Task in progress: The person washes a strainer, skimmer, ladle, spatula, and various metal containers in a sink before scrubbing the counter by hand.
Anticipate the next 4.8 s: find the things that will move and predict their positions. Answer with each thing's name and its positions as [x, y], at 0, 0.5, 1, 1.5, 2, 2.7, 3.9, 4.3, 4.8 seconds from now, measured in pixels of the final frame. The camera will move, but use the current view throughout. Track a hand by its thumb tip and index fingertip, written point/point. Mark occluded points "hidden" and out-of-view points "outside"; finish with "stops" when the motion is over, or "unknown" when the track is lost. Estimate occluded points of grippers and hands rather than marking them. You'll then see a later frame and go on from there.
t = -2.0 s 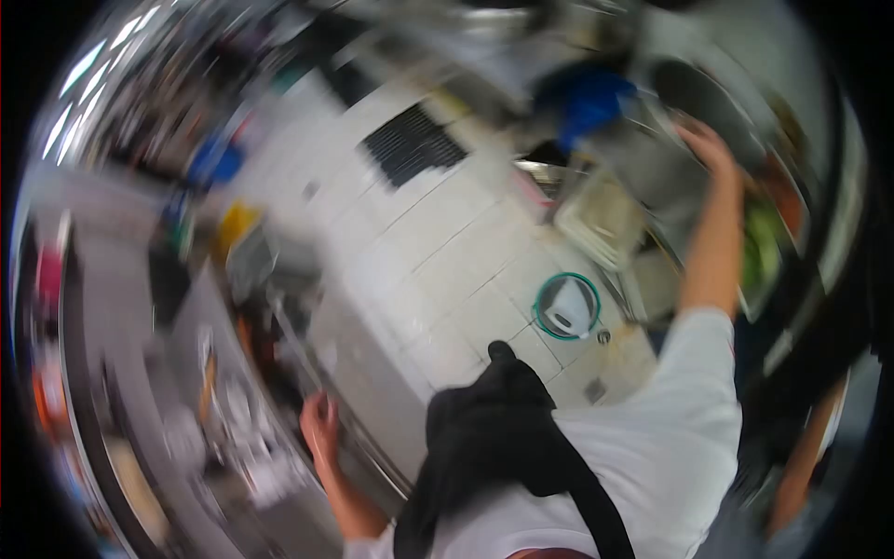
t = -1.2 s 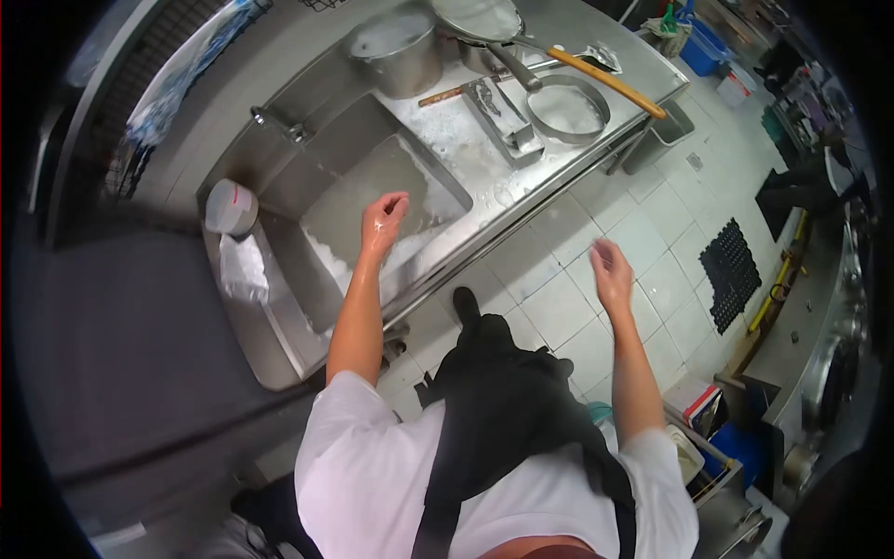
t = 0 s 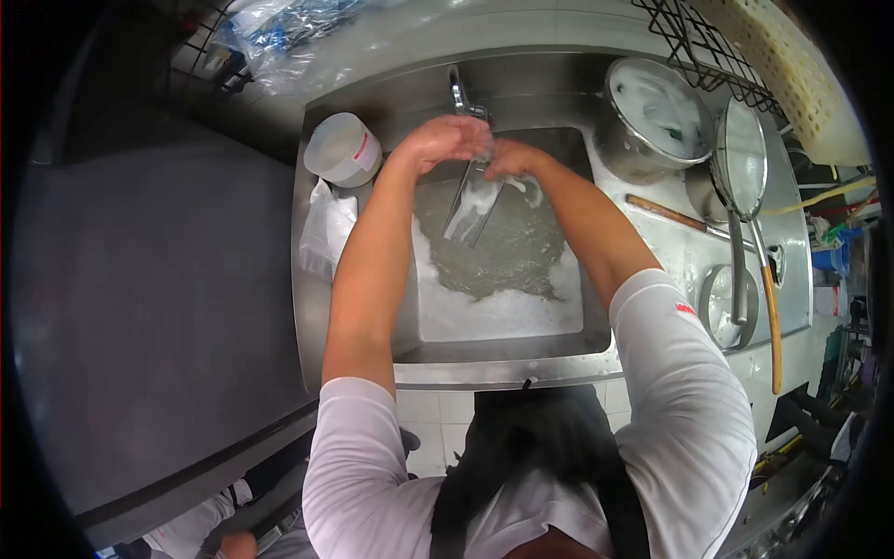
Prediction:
rectangular metal container: [475, 201] [481, 201] [476, 189] [472, 156] [487, 159] [483, 163] [474, 189] [494, 188] [485, 203]
left hand: [478, 127]/[487, 129] [472, 121]/[478, 128] [470, 113]/[475, 125] [475, 100]/[481, 113] [485, 111]/[494, 123] [484, 118]/[488, 128] [441, 154]/[451, 152] [464, 142]/[480, 146] [460, 168]/[471, 170]
right hand: [487, 183]/[481, 155] [473, 168]/[477, 151] [476, 194]/[459, 183] [479, 181]/[470, 176] [492, 186]/[486, 181] [494, 195]/[482, 191] [493, 141]/[473, 157] [497, 141]/[501, 154] [487, 182]/[486, 163]

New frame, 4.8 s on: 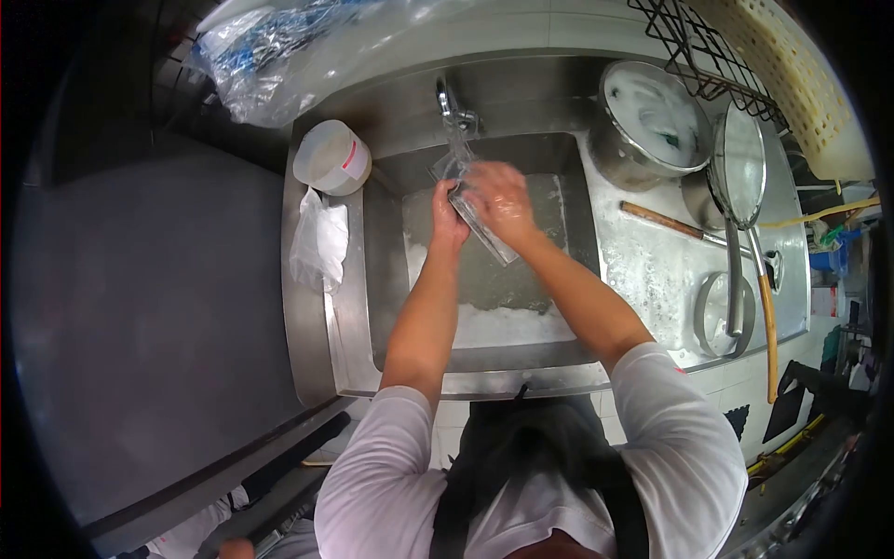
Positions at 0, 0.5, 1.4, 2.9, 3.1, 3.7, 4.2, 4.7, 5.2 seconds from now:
rectangular metal container: [476, 212] [487, 181] [690, 408] hidden hidden hidden hidden hidden hidden
mesh strainer with wooden handle: [742, 176] [742, 176] [742, 176] [742, 176] [742, 176] [742, 176] [752, 183] [764, 299] [497, 276]
left hand: [451, 176]/[463, 178] [464, 160]/[465, 156] [584, 346]/[590, 290] unknown
right hand: [478, 191]/[476, 171] [518, 205]/[525, 190] [699, 419]/[704, 401] unknown

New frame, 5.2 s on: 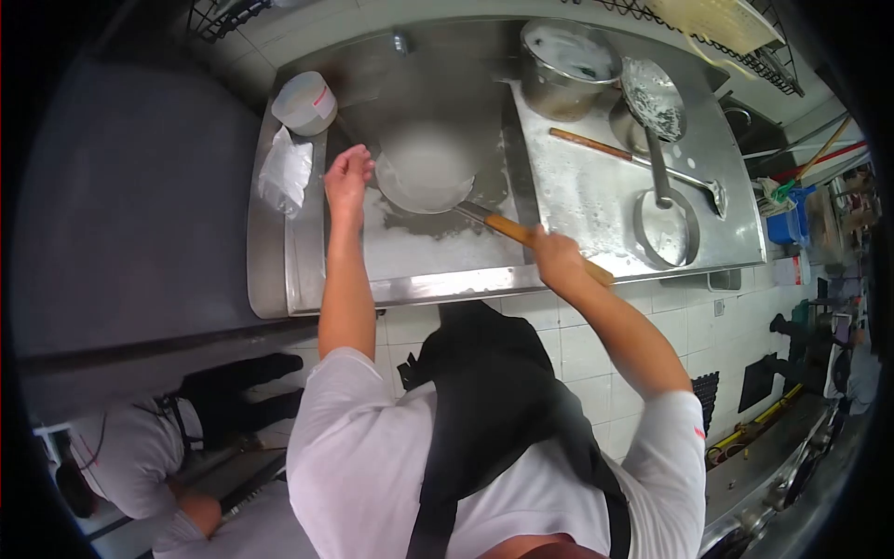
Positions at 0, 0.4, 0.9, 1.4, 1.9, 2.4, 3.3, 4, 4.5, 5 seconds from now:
mesh strainer with wooden handle: [433, 182] [435, 188] [400, 122] [419, 118] [428, 127] [445, 125] [475, 88] [439, 96] [402, 123] [375, 79]
left hand: [357, 151]/[363, 149] [340, 171]/[345, 171] [407, 95]/[410, 86] [417, 49]/[422, 54] [411, 58]/[423, 55] [426, 58]/[432, 65] [410, 70]/[411, 63] [406, 58]/[406, 49] [347, 99]/[358, 111] [422, 84]/[426, 89]
right hand: [538, 253]/[542, 242] [480, 240]/[473, 218] [477, 228]/[470, 203] [491, 238]/[486, 205] [499, 250]/[492, 216] [506, 260]/[502, 232] [476, 199]/[482, 196] [470, 201]/[475, 197] [467, 216]/[470, 211] [433, 150]/[437, 153]

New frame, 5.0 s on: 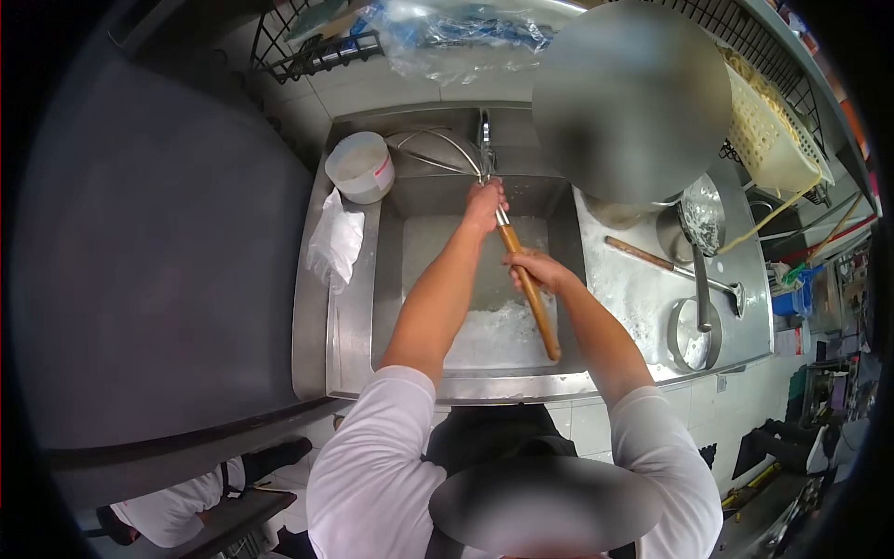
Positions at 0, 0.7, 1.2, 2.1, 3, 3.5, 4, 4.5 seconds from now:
mesh strainer with wooden handle: [440, 157] [404, 131] [437, 154] [488, 198] [498, 236] [511, 212] [495, 222] [620, 354]
left hand: [499, 180]/[502, 186] [475, 139]/[480, 145] [506, 185]/[505, 187] [460, 191]/[452, 176] [481, 166]/[484, 170] [513, 157]/[515, 165] [488, 174]/[484, 180] [595, 251]/[590, 259]
right hand: [509, 259]/[509, 261] [486, 203]/[493, 188] [488, 241]/[499, 240] [533, 294]/[540, 291] [552, 332]/[559, 321] [557, 307]/[565, 294] [575, 314]/[573, 300] [639, 431]/[648, 422]

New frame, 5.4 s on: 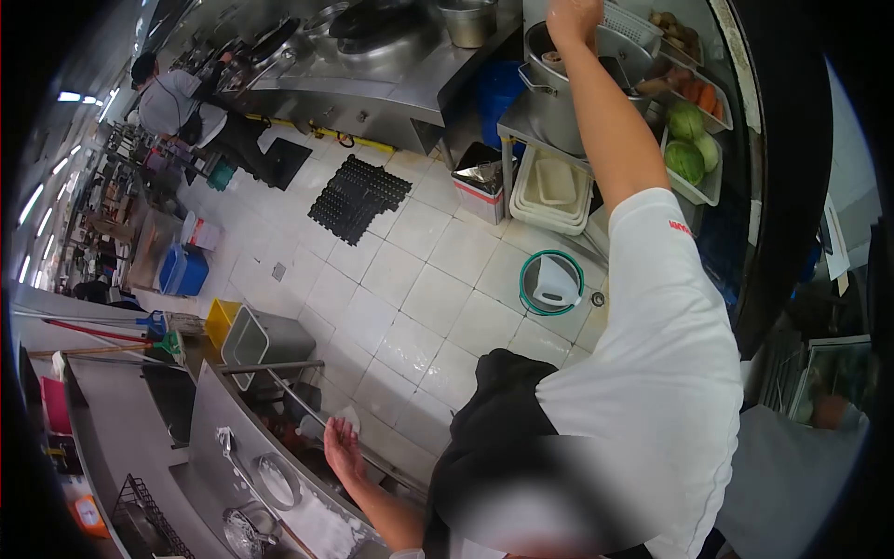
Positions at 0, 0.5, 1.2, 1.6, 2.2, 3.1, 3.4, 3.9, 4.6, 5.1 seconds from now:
mesh strainer with wooden handle: [567, 187] [620, 4] hidden hidden hidden hidden hidden hidden hidden hidden
perforated metal skimmer: [249, 531] [249, 531] [249, 531] [249, 531] [235, 527] outside outside outside outside outside
left hand: [328, 430]/[331, 420] [343, 450]/[347, 444] [377, 546]/[379, 540] outside [262, 531]/[263, 530] outside outside outside outside outside
right hand: outside [589, 55]/[620, 69] [536, 67]/[549, 62] [343, 386]/[334, 383] [299, 515]/[297, 515] outside outside outside outside outside

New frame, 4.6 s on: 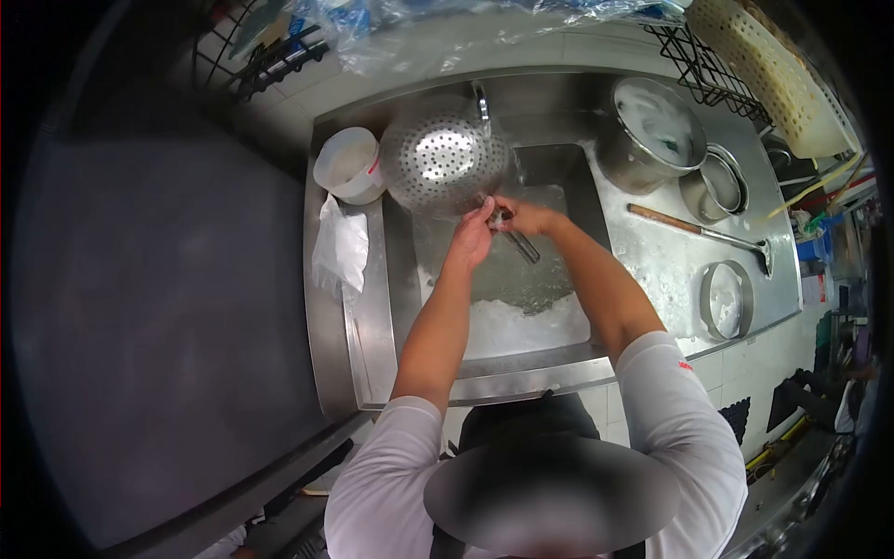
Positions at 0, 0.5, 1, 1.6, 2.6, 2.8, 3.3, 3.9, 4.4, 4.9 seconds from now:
perforated metal skimmer: [444, 157] [416, 147] [353, 150] [469, 205] [521, 195] [501, 174] [508, 160] [505, 186] [506, 187] [477, 178]
left hand: [488, 200]/[499, 195] [481, 157]/[477, 151] [446, 159]/[444, 156] [498, 189]/[499, 197] [490, 116]/[504, 127] [504, 125]/[514, 139] [467, 126]/[472, 137] [507, 138]/[509, 146] [504, 139]/[507, 145] [495, 118]/[502, 125]
right hand: [497, 227]/[487, 207] [489, 170]/[491, 149] [502, 204]/[505, 182] [523, 304]/[525, 304] [552, 309]/[560, 314] [540, 296]/[540, 293] [555, 287]/[555, 275] [564, 299]/[574, 285] [563, 290]/[574, 276] [560, 264]/[566, 249]

